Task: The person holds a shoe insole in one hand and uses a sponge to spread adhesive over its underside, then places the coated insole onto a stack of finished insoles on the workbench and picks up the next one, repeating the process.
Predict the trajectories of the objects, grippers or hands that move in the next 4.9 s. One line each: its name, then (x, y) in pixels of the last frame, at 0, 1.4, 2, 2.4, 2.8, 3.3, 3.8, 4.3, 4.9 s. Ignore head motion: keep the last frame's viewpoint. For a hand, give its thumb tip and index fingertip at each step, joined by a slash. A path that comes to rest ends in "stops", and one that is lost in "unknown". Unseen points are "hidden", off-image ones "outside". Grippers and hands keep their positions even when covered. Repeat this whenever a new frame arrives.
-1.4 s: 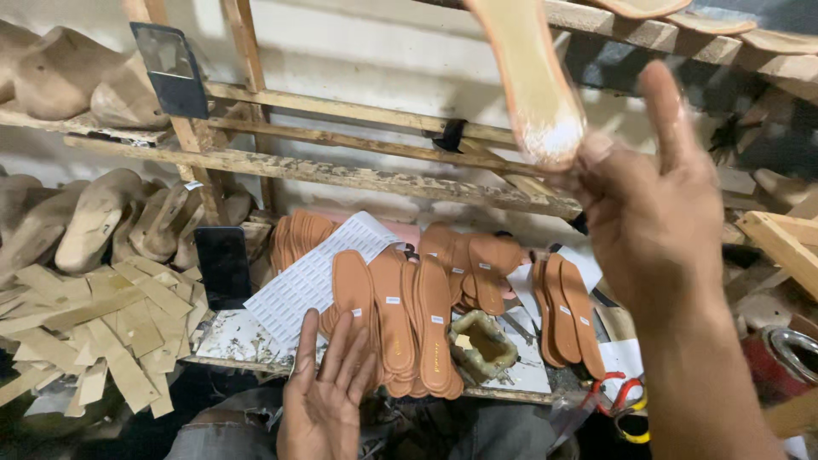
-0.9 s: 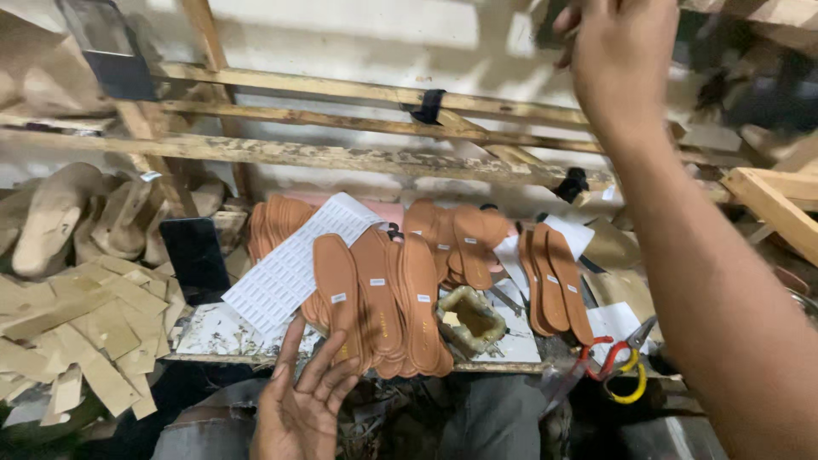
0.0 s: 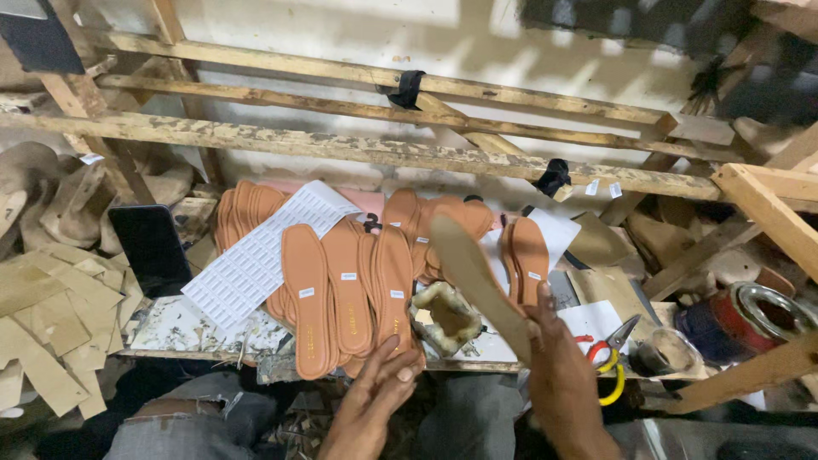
tan insole with beige underside: (483, 286) (369, 391) (372, 409) (343, 395) (344, 386) (338, 385) (314, 387) (334, 377) (315, 368)
left hand: (402, 368)/(398, 338) (353, 428)/(378, 345) (352, 432)/(381, 351) (314, 380)/(357, 353) (310, 365)/(346, 337) (316, 350)/(349, 340) (283, 339)/(315, 321) (290, 344)/(342, 307) (300, 346)/(335, 319)
right hand: (535, 341)/(550, 284) (458, 381)/(398, 343) (435, 350)/(381, 329) outside (403, 420)/(362, 371) (387, 432)/(333, 449) (442, 340)/(443, 313) (388, 429)/(327, 424) (374, 443)/outside

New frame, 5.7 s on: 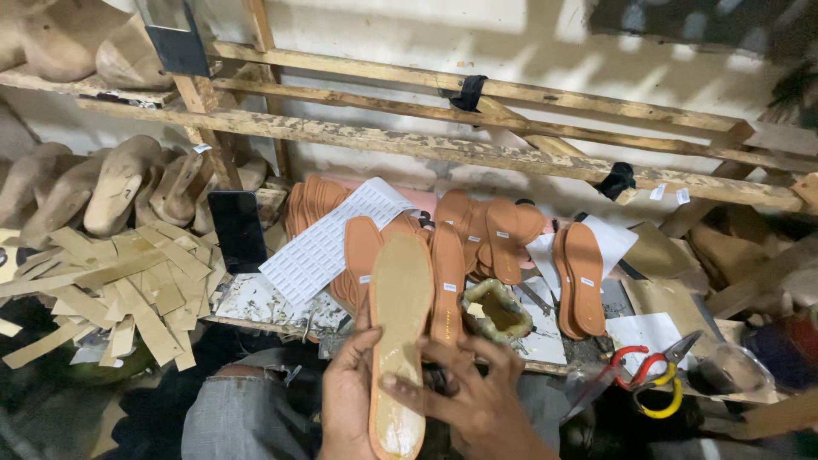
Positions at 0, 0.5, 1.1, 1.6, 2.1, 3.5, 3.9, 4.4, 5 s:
tan insole with beige underside: (399, 345) (363, 326) outside hidden hidden hidden hidden hidden hidden
tan insole with beige underside: (585, 279) (585, 279) (585, 279) (585, 279) (587, 272) (422, 366) (427, 375) (391, 360) (395, 350)
left hand: (373, 337)/(386, 288) (344, 331)/(324, 286) (339, 305)/(353, 264) (313, 326)/(336, 299) (379, 325)/(397, 311) (408, 384)/(421, 337) (408, 394)/(430, 340) (363, 338)/(396, 329) (362, 323)/(391, 312)
right hand: (441, 391)/(393, 383) (431, 391)/(455, 317) (539, 7)/outside (475, 223)/(462, 159) (587, 302)/(616, 258) (485, 348)/(446, 308) (492, 338)/(451, 296) (438, 401)/(397, 387) (452, 327)/(421, 291)

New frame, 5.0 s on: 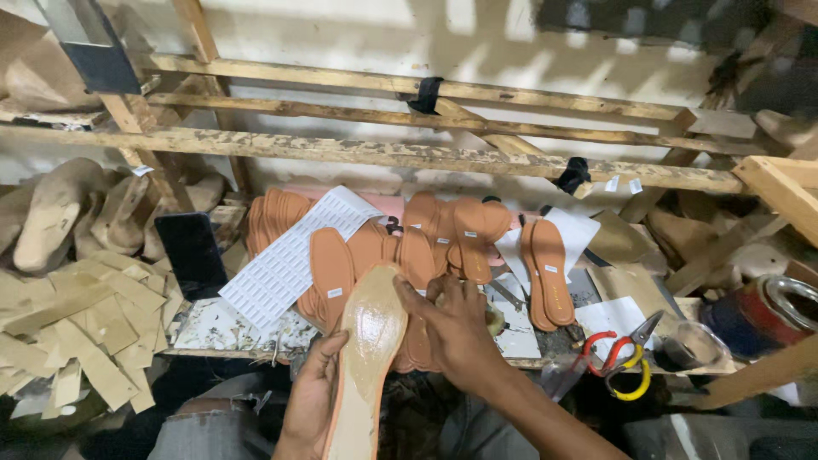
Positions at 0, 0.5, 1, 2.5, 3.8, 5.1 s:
tan insole with beige underside: (366, 368) (351, 379) (365, 365) (326, 361) (297, 3) hidden
left hand: (332, 340)/(363, 325) (316, 331)/(348, 315) (342, 330)/(373, 305) (300, 324)/(331, 289) (287, 307)/(304, 263) (271, 320)/(297, 287)
right hand: (424, 335)/(390, 302) (456, 332)/(457, 299) (445, 354)/(419, 336) (406, 433)/(369, 453) (418, 153)/(462, 84) unknown

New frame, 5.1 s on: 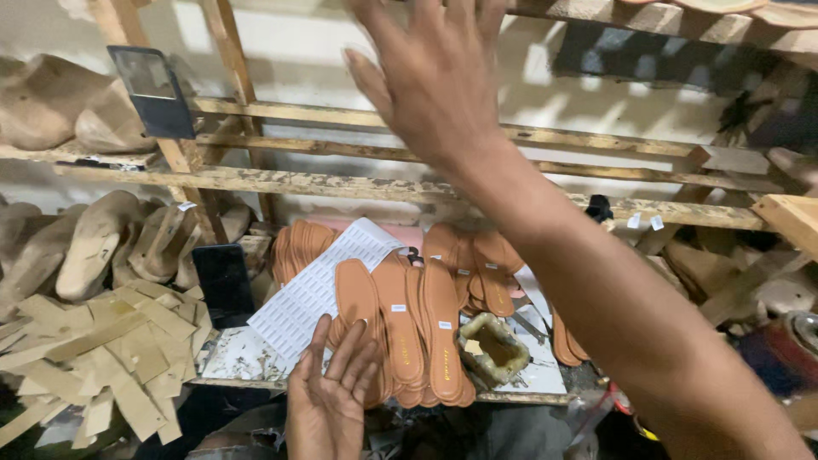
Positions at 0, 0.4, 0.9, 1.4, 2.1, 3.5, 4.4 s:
tan insole with beige underside: hidden (565, 314) (565, 314) (556, 287) (498, 360) (435, 394) (415, 390)
tan insole with beige underside: (574, 335) (574, 335) (574, 335) (576, 299) (469, 321) (404, 388) (382, 382)
left hand: (303, 352)/(326, 319) (318, 327)/(333, 292) (303, 315)/(325, 288) (353, 349)/(375, 331) (456, 367)/(459, 346) (419, 421)/(422, 371) (388, 408)/(401, 386)

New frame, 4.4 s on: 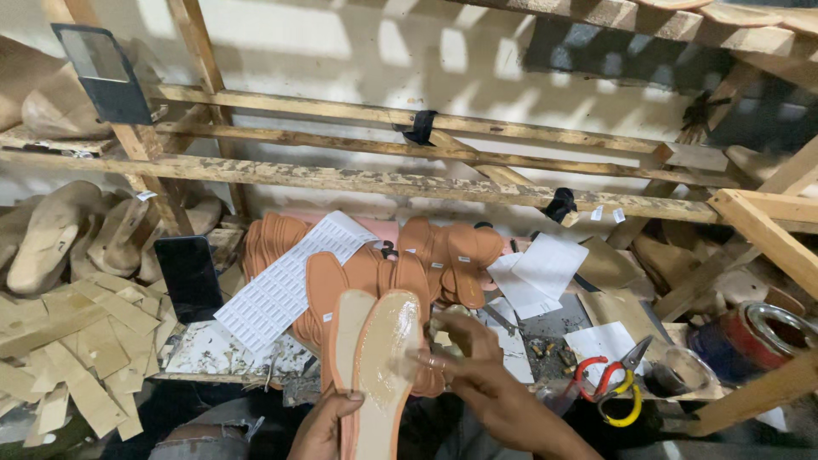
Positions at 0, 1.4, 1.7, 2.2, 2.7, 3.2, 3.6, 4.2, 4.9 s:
tan insole with beige underside: (382, 379) (372, 390) (381, 384) (401, 389) (381, 395) (381, 383) (374, 363) (330, 321) (322, 282)
tan insole with beige underside: (348, 371) (327, 384) (335, 379) (353, 379) (331, 387) (328, 382) (315, 369) (272, 354) (259, 321)
left hand: (355, 397)/(369, 377) (340, 381)/(359, 370) (352, 392)/(366, 375) (353, 386)/(376, 364) (357, 384)/(381, 373) (347, 382)/(378, 367) (343, 393)/(358, 365) (312, 344)/(314, 315) (318, 307)/(306, 281)
right hand: (444, 387)/(408, 368) (458, 352)/(460, 329) (451, 364)/(435, 364) (433, 378)/(382, 369) (428, 440)/(368, 454) (432, 407)/(391, 390) (434, 398)/(397, 378) (419, 352)/(429, 291) (420, 344)/(442, 288)

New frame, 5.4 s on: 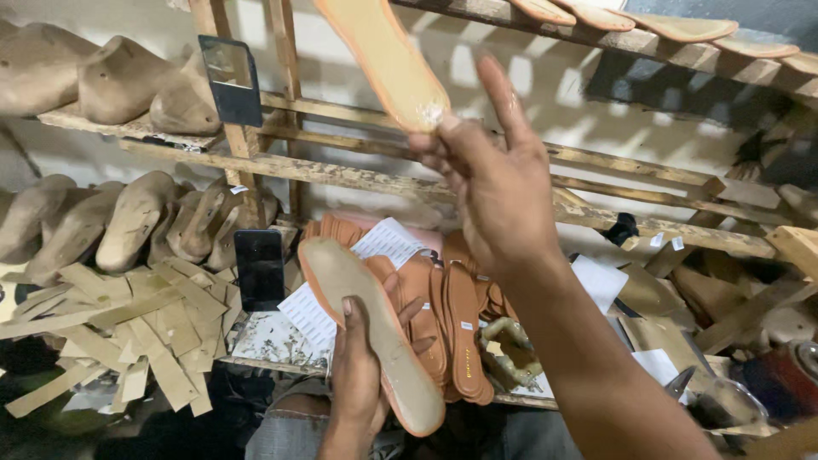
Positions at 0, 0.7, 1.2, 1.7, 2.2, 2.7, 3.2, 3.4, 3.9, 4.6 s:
tan insole with beige underside: (372, 335) (383, 358) (422, 379) (448, 383) (488, 390) (484, 398) (479, 389) (481, 390) (446, 386) (458, 338)
left hand: (347, 301)/(373, 272) (380, 321)/(383, 308) (430, 356)/(422, 333) (451, 380)/(448, 337) (486, 403)/(481, 336) (470, 392)/(482, 341) (455, 378)/(473, 331) (450, 368)/(472, 328) (418, 352)/(430, 325) (446, 375)/(447, 335)
right hand: (449, 126)/(484, 69) (439, 279)/(423, 222) (510, 366)/(507, 346) (539, 349)/(514, 346) (555, 357)/(513, 317) (525, 350)/(483, 330) (518, 367)/(480, 334) (504, 370)/(460, 342) (502, 436)/(455, 435) (507, 395)/(484, 343)

